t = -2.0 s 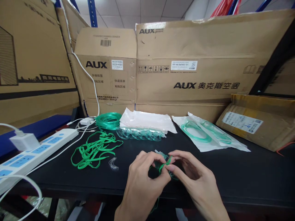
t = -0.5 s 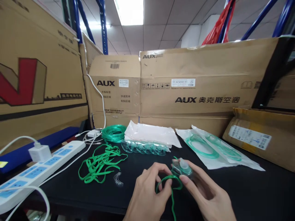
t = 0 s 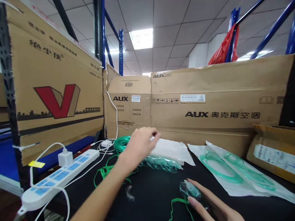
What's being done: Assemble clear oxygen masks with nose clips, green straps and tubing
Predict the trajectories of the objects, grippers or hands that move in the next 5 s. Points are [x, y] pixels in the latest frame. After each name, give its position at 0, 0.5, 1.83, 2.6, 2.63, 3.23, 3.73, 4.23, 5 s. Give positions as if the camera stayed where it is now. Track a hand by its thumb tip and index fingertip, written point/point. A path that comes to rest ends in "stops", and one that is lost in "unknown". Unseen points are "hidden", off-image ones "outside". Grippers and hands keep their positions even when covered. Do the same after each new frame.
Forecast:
clear oxygen mask with green strap: [192, 192] [189, 192] [190, 195] [190, 195] [190, 195] [210, 195] [206, 211] [235, 205] [219, 205]
coil of green tubing: hidden [128, 141] [127, 141] [128, 126] [128, 125] [174, 138] [178, 193] [179, 203] [178, 203]

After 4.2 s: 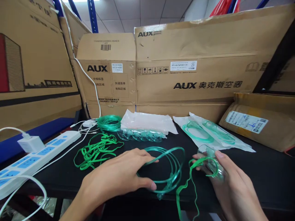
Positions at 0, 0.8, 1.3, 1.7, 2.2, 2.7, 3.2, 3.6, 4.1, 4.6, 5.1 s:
clear oxygen mask with green strap: [210, 161] [197, 164] [203, 162] [216, 161] [208, 158] [185, 164] [183, 162] [177, 166] [187, 163] [180, 172] [176, 168]
coil of green tubing: [161, 169] [160, 169] [158, 167] [159, 168] [157, 169] [159, 175] [156, 171] [156, 169] [155, 171] [154, 171] [151, 170]
left hand: [156, 185]/[157, 160] [163, 181]/[159, 167] [159, 201]/[157, 180] [157, 202]/[155, 184] [160, 159]/[158, 156] [150, 150]/[148, 153] [144, 155]/[143, 160] [147, 171]/[154, 169] [156, 167]/[153, 166] [158, 166]/[156, 165] [157, 161]/[158, 160]
right hand: [213, 152]/[202, 155] [195, 151]/[189, 158] [209, 151]/[196, 154] [231, 155]/[217, 152] [201, 153]/[199, 149] [176, 159]/[176, 160] [179, 156]/[174, 157] [176, 160]/[169, 164] [181, 163]/[177, 155] [170, 171]/[170, 166] [166, 168]/[165, 163]

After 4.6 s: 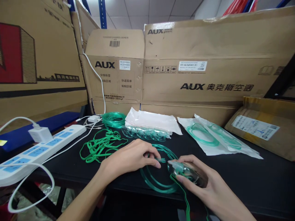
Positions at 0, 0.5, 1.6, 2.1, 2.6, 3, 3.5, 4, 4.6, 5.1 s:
clear oxygen mask with green strap: [185, 172] [181, 168] [181, 165] [179, 166] [177, 162] [177, 163] [177, 165] [180, 163] stops
coil of green tubing: [160, 169] [158, 168] [155, 167] [156, 164] [156, 166] [155, 167] [155, 167] [155, 169] stops
left hand: [163, 164]/[161, 164] [162, 160]/[163, 159] [164, 153]/[164, 158] [158, 155]/[159, 164] [161, 151]/[163, 158] [163, 153]/[164, 156] [157, 151]/[160, 160] [164, 149]/[165, 154] [163, 148]/[168, 153] [162, 150]/[166, 156]
right hand: [175, 171]/[175, 166] [172, 167]/[170, 162] [173, 162]/[170, 153] [172, 165]/[168, 157] [169, 163]/[168, 151] [170, 161]/[169, 153] [170, 164]/[169, 155] [171, 161]/[169, 155] stops

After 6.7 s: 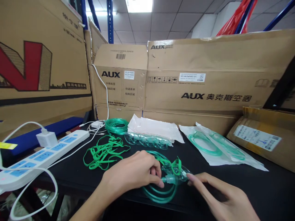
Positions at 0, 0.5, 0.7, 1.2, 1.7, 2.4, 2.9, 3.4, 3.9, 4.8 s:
clear oxygen mask with green strap: [177, 173] [176, 172] [177, 168] [179, 164] [177, 164] [184, 151] [189, 155] [212, 160] [213, 161] [226, 164]
coil of green tubing: [159, 178] [157, 180] [161, 188] [165, 185] [164, 184] [173, 166] [189, 174] [212, 180] [211, 182] [213, 185]
left hand: [165, 181]/[160, 180] [148, 158]/[144, 157] [148, 161]/[146, 161] [155, 157]/[153, 153] [151, 159]/[149, 160] [156, 143]/[155, 136] [177, 173]/[180, 163] [202, 173]/[201, 169] [196, 169]/[195, 169] [191, 135]/[181, 132]
right hand: [188, 178]/[193, 190] [183, 178]/[186, 190] [182, 174]/[181, 174] [183, 167]/[181, 157] [181, 166]/[179, 160] [187, 156]/[185, 147] [191, 157]/[187, 148] [214, 156]/[208, 154] [214, 157]/[208, 151] [226, 158]/[218, 155]

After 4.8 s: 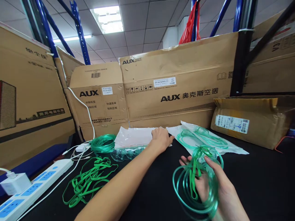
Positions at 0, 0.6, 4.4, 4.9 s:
clear oxygen mask with green strap: [203, 160] [200, 158] hidden [157, 161]
coil of green tubing: [197, 185] [195, 179] hidden [168, 190]
white and clear packaging pouch: [140, 137] [140, 137] [142, 151] [142, 155]
left hand: [174, 136]/[166, 135] [166, 138]/[162, 134] [161, 174]/[170, 158] [170, 175]/[178, 164]

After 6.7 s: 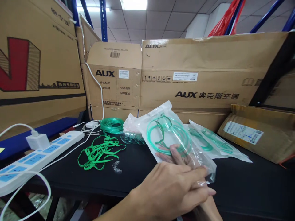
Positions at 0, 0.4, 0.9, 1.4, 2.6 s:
clear oxygen mask with green strap: [173, 129] [184, 129] [187, 118] [220, 136] [227, 138]
coil of green tubing: [167, 138] [181, 134] [186, 118] [219, 136] [226, 138]
white and clear packaging pouch: [175, 141] [188, 143] [191, 124] [226, 141] [236, 143]
left hand: [215, 196]/[212, 175] [170, 141]/[170, 146] [184, 117]/[188, 122] [213, 134]/[205, 135] [231, 135]/[227, 137]

